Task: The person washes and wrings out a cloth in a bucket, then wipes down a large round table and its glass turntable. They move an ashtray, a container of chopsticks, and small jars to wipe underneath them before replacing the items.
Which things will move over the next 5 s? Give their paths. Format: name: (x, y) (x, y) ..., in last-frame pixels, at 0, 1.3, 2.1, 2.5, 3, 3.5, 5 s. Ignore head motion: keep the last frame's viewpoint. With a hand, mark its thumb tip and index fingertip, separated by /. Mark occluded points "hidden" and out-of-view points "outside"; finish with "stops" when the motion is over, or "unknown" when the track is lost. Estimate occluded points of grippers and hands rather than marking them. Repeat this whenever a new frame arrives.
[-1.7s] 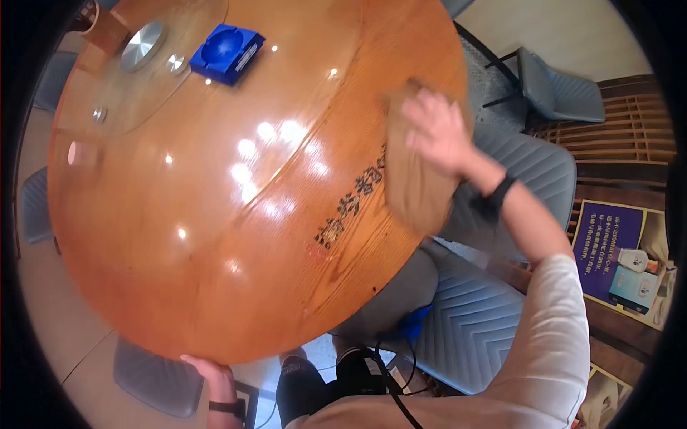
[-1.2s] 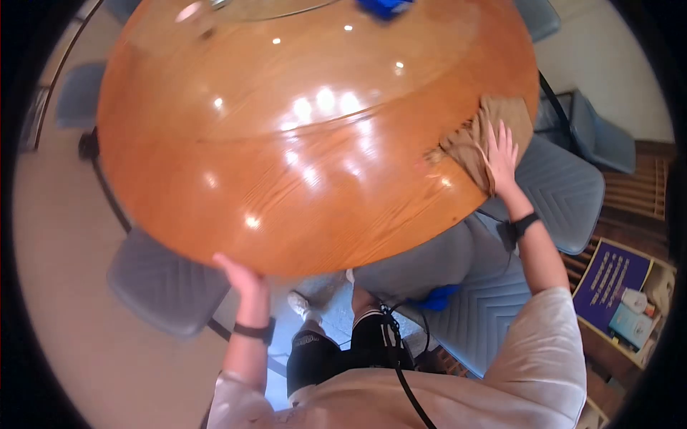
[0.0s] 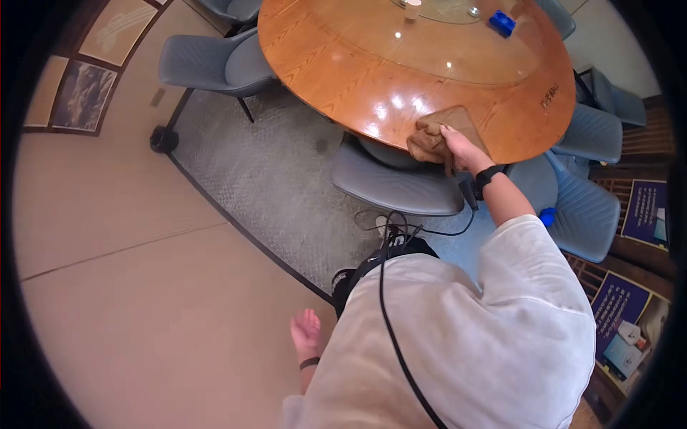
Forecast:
brown cloth: (442, 137) (335, 90) (277, 42) (323, 65) (274, 9) (369, 132) (281, 7)
grey padded chair: (220, 64) (220, 64) (205, 51) (184, 70) (183, 76) stops
left hand: (292, 318)/(301, 312) (141, 120)/(149, 121) (167, 64)/(167, 68) (142, 90)/(142, 93) (129, 103)/(124, 109) (171, 86)/(167, 83) (233, 33)/(234, 34)
right hand: (443, 125)/(435, 125) (325, 82)/(343, 74) (278, 38)/(288, 28) (322, 49)/(342, 52) (267, 6)/outside (368, 123)/(381, 138) (272, 7)/outside

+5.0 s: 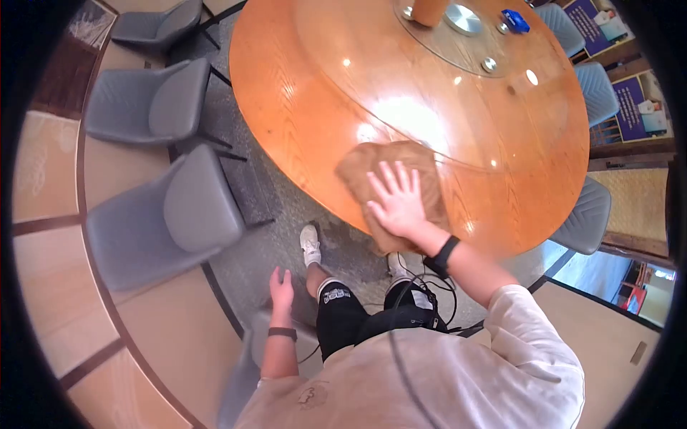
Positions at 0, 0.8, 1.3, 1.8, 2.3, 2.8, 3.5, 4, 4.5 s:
brown cloth: (393, 191) (442, 179) (380, 156) (442, 181) (291, 27) (304, 32) (354, 115) (466, 189) (413, 60)
left hand: (286, 272)/(277, 268) (234, 221)/(236, 223) (248, 184)/(252, 191) (216, 113)/(223, 121) (215, 95)/(227, 106) (216, 94)/(226, 107) (226, 123)/(230, 138) (289, 51)/(298, 69) (315, 41)/(326, 55)
right hand: (371, 204)/(373, 173) (443, 173)/(459, 160) (367, 155)/(377, 132) (432, 166)/(448, 161) (282, 13)/(294, 3) (292, 30)/(307, 18) (335, 109)/(353, 95) (475, 183)/(469, 183) (403, 67)/(411, 58)

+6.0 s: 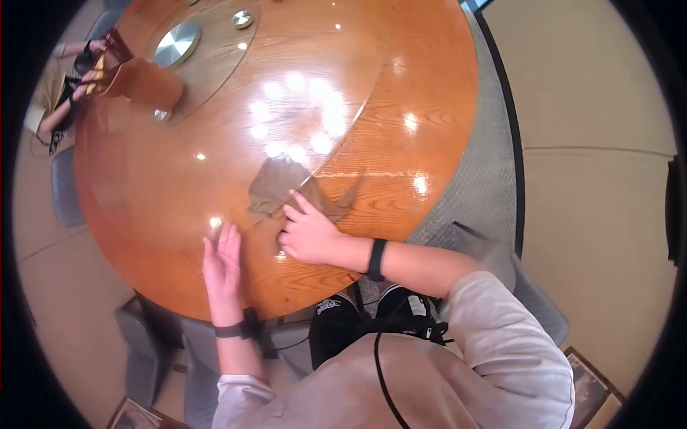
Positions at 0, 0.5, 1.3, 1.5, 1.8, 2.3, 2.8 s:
brown cloth: (292, 195) (374, 141) (151, 233) (115, 255) (105, 208) (162, 242) (409, 112)
left hand: (202, 238)/(216, 224) (206, 234)/(221, 223) (168, 303)/(181, 288) (162, 308)/(176, 293) (175, 329)/(187, 318) (188, 311)/(202, 305) (229, 333)/(243, 328)
right hand: (283, 243)/(290, 240) (351, 161)/(365, 163) (144, 260)/(154, 253) (118, 273)/(110, 262) (99, 221)/(94, 206) (170, 268)/(156, 250) (403, 137)/(403, 111)

